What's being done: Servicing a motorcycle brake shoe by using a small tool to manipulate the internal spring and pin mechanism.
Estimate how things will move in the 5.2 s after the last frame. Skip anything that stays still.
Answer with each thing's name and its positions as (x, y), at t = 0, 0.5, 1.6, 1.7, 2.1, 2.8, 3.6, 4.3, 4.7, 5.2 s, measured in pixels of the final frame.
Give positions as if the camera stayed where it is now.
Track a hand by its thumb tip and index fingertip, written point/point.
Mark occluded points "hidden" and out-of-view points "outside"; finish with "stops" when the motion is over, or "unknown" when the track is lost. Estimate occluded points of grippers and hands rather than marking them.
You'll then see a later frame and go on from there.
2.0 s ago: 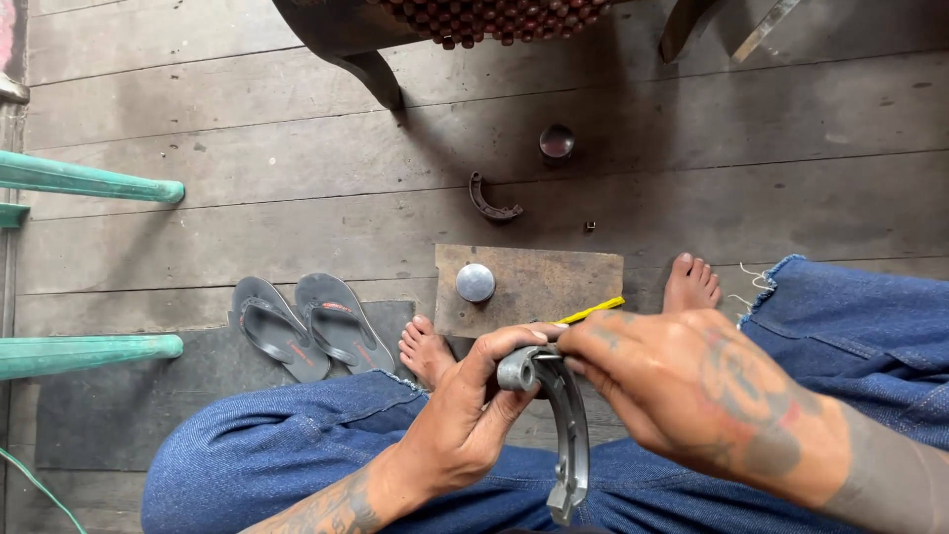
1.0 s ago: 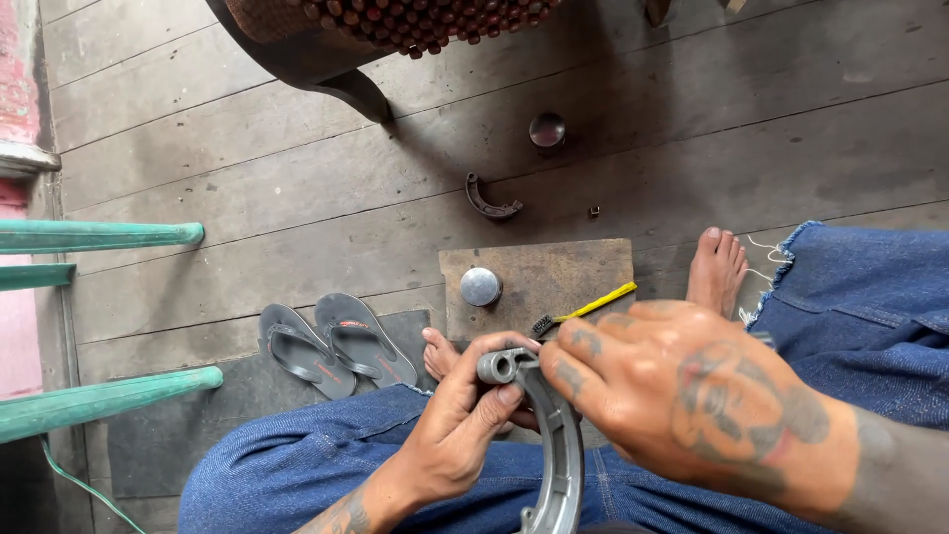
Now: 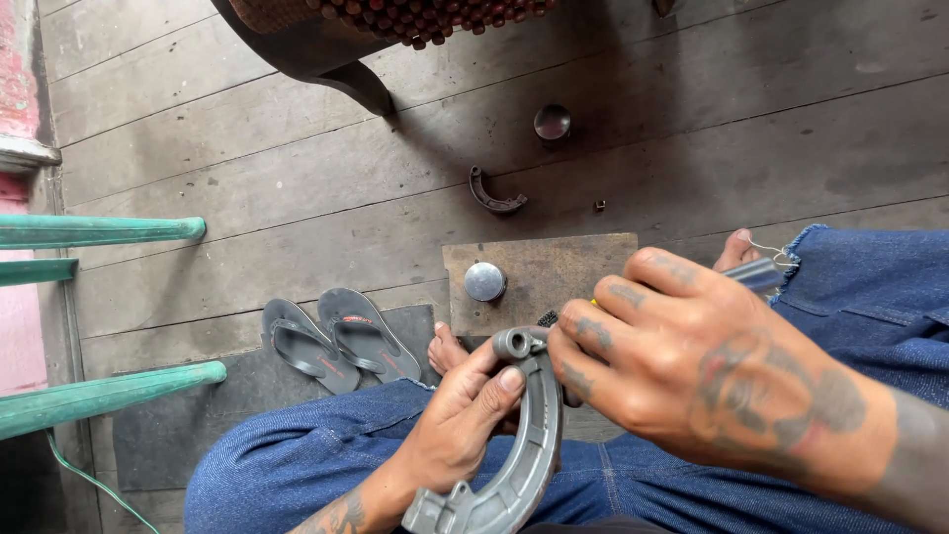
gray metal brake shoe: (531, 452) (518, 446) (521, 444) (520, 438) (524, 444) (523, 442) (498, 448) (529, 445) (554, 450) (554, 442)
screwdriver with dark blue handle: (746, 279) (749, 304) (711, 307) (692, 305) (744, 282) (772, 304) (701, 284) (551, 355) (731, 322) (558, 363)
left hand: (518, 376)/(551, 343) (519, 371)/(549, 349) (510, 360)/(536, 334) (512, 358)/(538, 336) (509, 370)/(537, 334) (510, 371)/(538, 334) (503, 369)/(534, 334) (520, 371)/(550, 345) (539, 381)/(563, 365) (535, 382)/(558, 353)
right hand: (589, 362)/(586, 345) (601, 367)/(588, 347) (581, 335)/(559, 305) (580, 333)/(564, 315) (595, 360)/(574, 338) (597, 314)/(595, 314) (584, 334)/(561, 315) (599, 369)/(572, 335) (596, 382)/(577, 357) (589, 369)/(575, 356)

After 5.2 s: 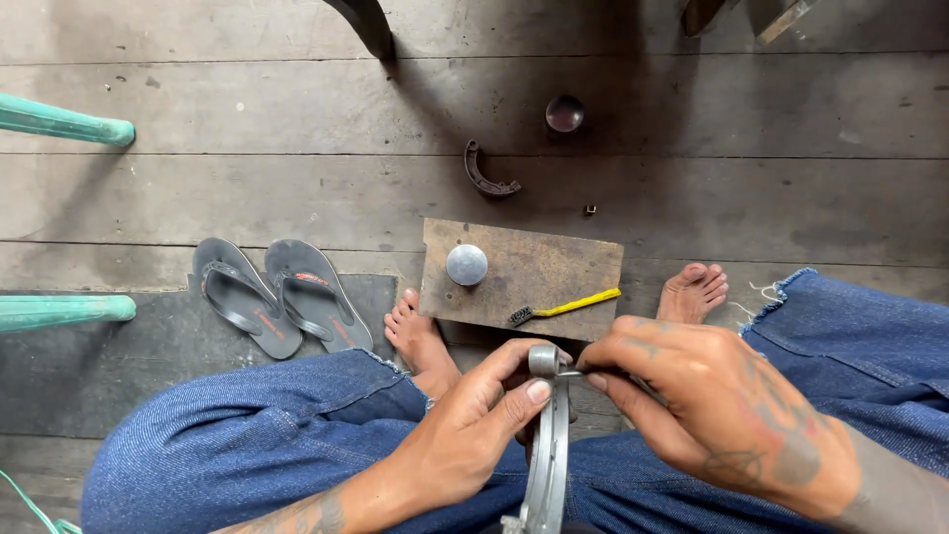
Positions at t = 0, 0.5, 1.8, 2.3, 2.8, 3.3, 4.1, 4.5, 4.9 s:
gray metal brake shoe: (549, 452) (549, 453) (515, 472) (516, 477) (536, 473) (537, 471) (538, 470) (535, 463) (538, 471)
screwdriver with dark blue handle: (572, 374) (575, 367) (678, 372) (764, 336) (732, 348) (784, 341) (730, 359) (723, 363) (733, 365)
left hand: (539, 387)/(562, 359) (542, 393)/(567, 357) (527, 382)/(570, 357) (534, 382)/(573, 368) (546, 389)/(575, 382) (541, 383)/(563, 381) (544, 391)/(562, 392) stops
right hand: (604, 386)/(594, 370) (606, 386)/(593, 363) (648, 387)/(625, 371) (658, 385)/(622, 362) (628, 373)/(608, 363) (669, 391)/(635, 361) (628, 391)/(604, 374) (628, 397)/(603, 372) (638, 388)/(615, 371)

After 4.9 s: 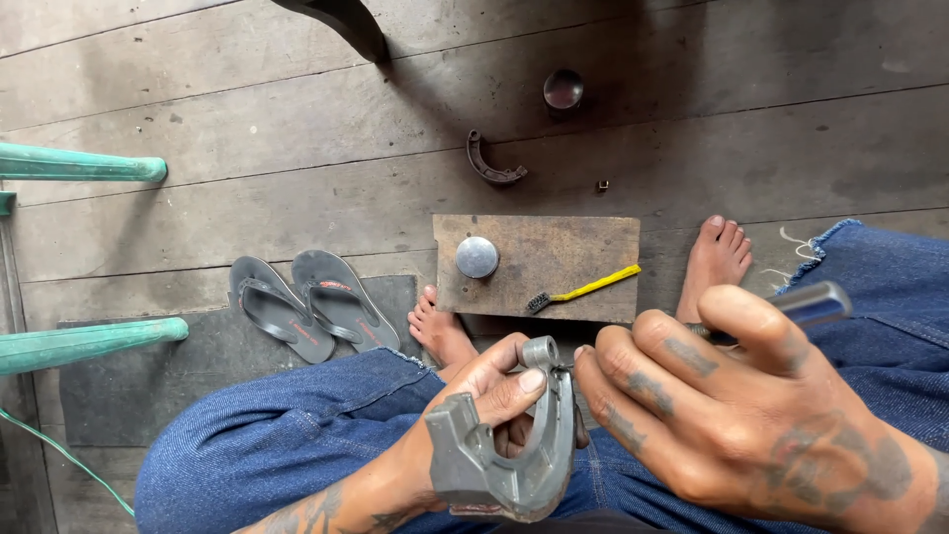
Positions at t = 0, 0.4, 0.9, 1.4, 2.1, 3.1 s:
gray metal brake shoe: (534, 460) (539, 467) (510, 465) (509, 465) (543, 453) (541, 449)
screwdriver with dark blue handle: (715, 335) (715, 324) (738, 340) (740, 330) (703, 339) (709, 346)
left hand: (534, 375)/(558, 375) (537, 381)/(566, 374) (519, 372)/(557, 362) (519, 374)/(562, 360) (539, 386)/(555, 369) (531, 379)/(543, 357)
right hand: (618, 368)/(592, 353) (615, 378)/(586, 355) (616, 385)/(586, 345) (616, 371)/(586, 346) (610, 379)/(589, 354) (617, 411)/(585, 386)

